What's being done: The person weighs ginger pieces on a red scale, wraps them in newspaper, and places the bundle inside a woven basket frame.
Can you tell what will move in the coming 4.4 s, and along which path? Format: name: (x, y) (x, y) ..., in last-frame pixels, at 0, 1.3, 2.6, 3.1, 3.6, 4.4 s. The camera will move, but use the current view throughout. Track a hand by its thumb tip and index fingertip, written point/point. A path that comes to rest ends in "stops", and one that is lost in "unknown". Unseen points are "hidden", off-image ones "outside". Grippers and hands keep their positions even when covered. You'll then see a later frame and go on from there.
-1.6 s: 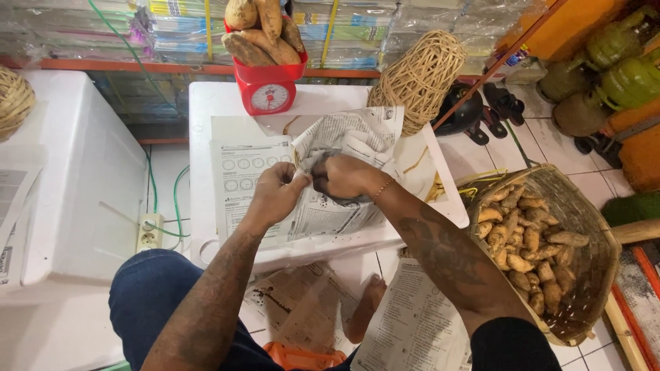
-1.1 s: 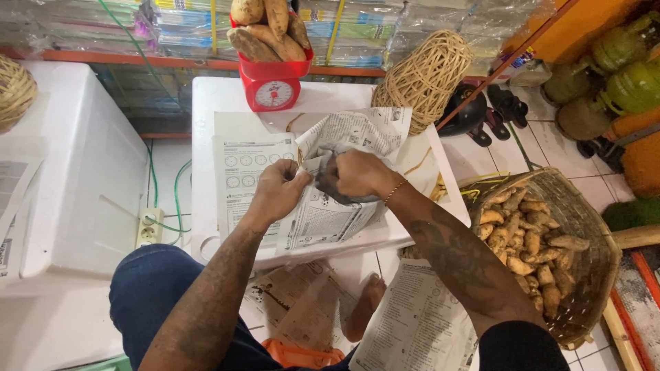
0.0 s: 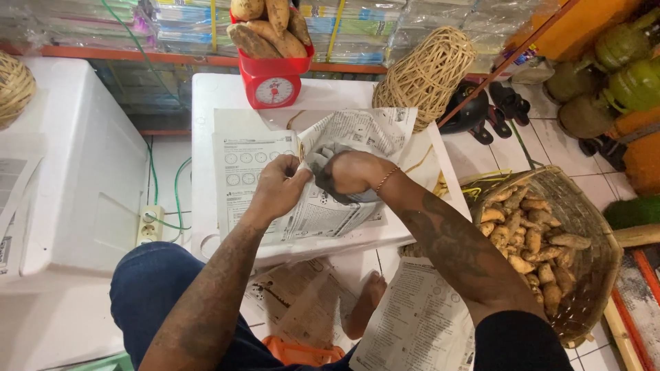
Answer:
crumpled newspaper basket liner: (345, 170) (345, 164) (351, 155) (358, 164) (363, 160) (365, 159)
left hand: (307, 171)/(302, 177) (304, 167)/(299, 174) (337, 178)/(322, 167) (349, 212)/(336, 180) (346, 205)/(330, 180) (341, 202)/(329, 185)
right hand: (337, 183)/(335, 182) (331, 169)/(327, 156) (325, 198)/(335, 198) (400, 159)/(396, 154) (404, 152)/(403, 156) (397, 145)/(403, 149)

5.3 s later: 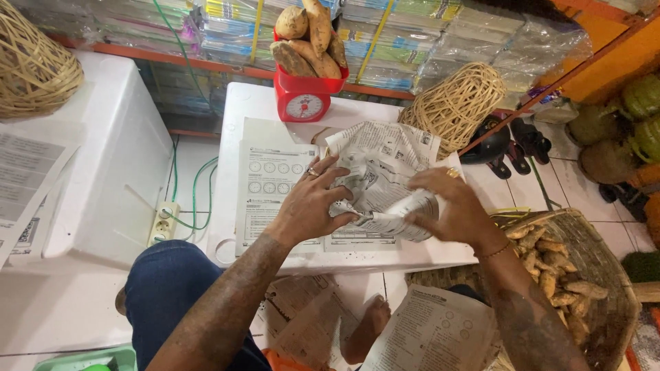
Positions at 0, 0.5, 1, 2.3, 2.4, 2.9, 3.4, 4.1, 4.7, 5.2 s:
crumpled newspaper basket liner: (382, 179) (387, 180) (386, 186) (367, 208) (368, 211) (368, 214) (369, 213) (366, 209) (356, 209) (351, 210)
left hand: (356, 217)/(349, 200) (359, 218)/(361, 200) (357, 236)/(356, 188) (339, 179)/(334, 165) (342, 175)/(335, 168) (337, 176)/(329, 177) (333, 179)/(333, 163) (332, 177)/(328, 164) stops
right hand: (405, 221)/(406, 188) (380, 227)/(378, 217) (370, 245)/(378, 234) (383, 173)/(387, 138) (387, 160)/(390, 134) (365, 158)/(356, 147) (351, 211)/(347, 198) (367, 208)/(363, 214) (309, 9)/outside (309, 21)/(331, 6)

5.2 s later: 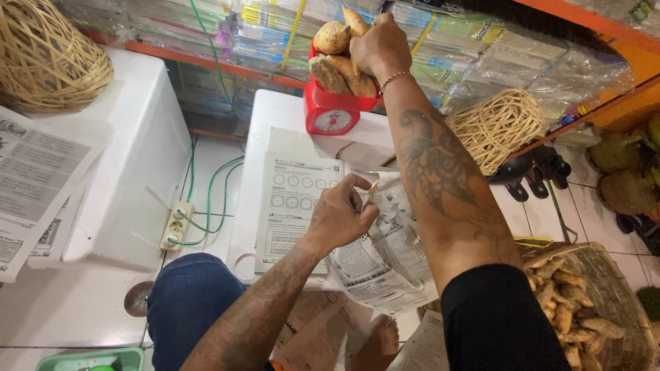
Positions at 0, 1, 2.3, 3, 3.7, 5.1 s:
crumpled newspaper basket liner: (387, 242) (403, 243) (404, 240) (404, 242) (398, 242) (405, 242)
long tapered ginger piece: (357, 35) (423, 193) (380, 216) (382, 214) (389, 213) (389, 213)
right hand: (354, 39)/(377, 25) (422, 211)/(416, 185) (387, 206)/(388, 207) (400, 210)/(395, 200) (344, 33)/(362, 17) unknown

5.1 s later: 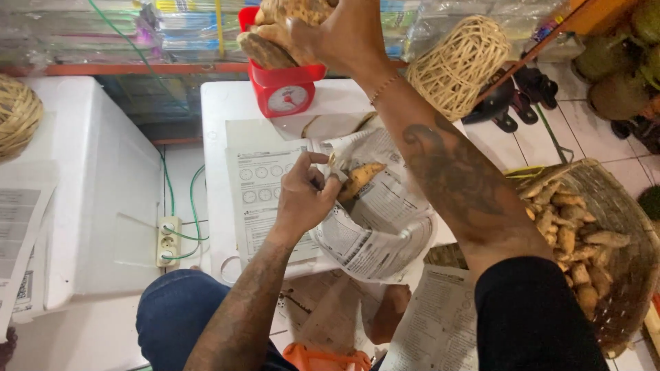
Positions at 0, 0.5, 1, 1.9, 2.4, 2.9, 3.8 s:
crumpled newspaper basket liner: (376, 208) (387, 211) (385, 209) (378, 203) (379, 205) (370, 202) (361, 205)
plump dark-spotted ginger piece: hidden (407, 152) (373, 203) (372, 199) stops

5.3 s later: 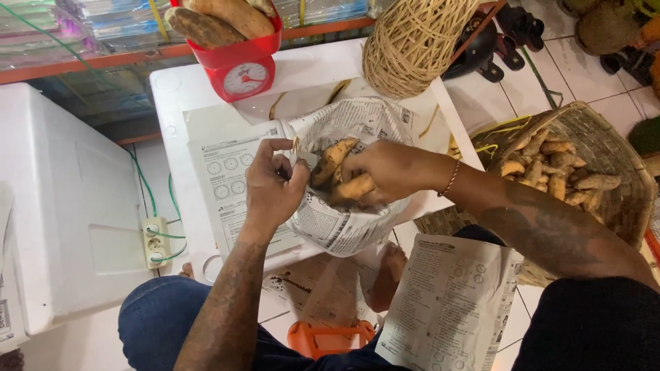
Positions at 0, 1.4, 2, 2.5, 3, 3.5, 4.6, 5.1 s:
crumpled newspaper basket liner: (349, 180) (338, 187) (330, 190) (334, 191) (338, 187) (348, 184) stops
long curved brownish ginger piece: hidden outside outside outside outside (340, 56) (324, 162) (330, 167)
right hand: (362, 203)/(349, 180) outside outside outside outside (346, 69)/(333, 56) (325, 172)/(325, 140) (332, 166)/(327, 145)

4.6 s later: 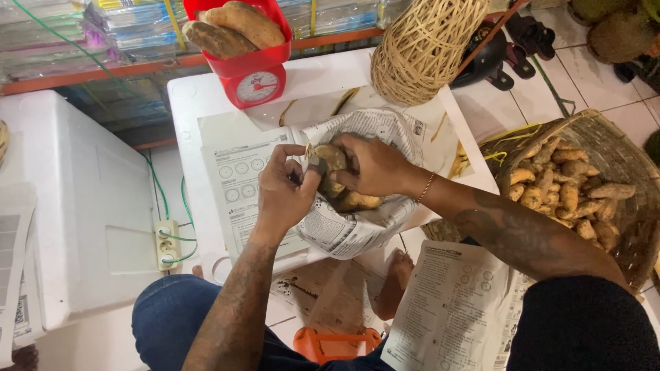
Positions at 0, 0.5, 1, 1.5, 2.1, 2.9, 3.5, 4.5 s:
crumpled newspaper basket liner: (359, 185) (357, 186) (358, 184) (354, 186) (360, 185) (359, 185) (360, 182) (343, 191)
long curved brownish ginger piece: (331, 168) (337, 174) (336, 171) (331, 173) (332, 196) (332, 189) (331, 192) (328, 197)
right hand: (333, 178)/(333, 147) (339, 172)/(335, 152) (348, 170)/(336, 157) (343, 178)/(333, 160) (345, 217)/(347, 201) (349, 210)/(353, 204) (348, 208)/(342, 197) (245, 36)/outside

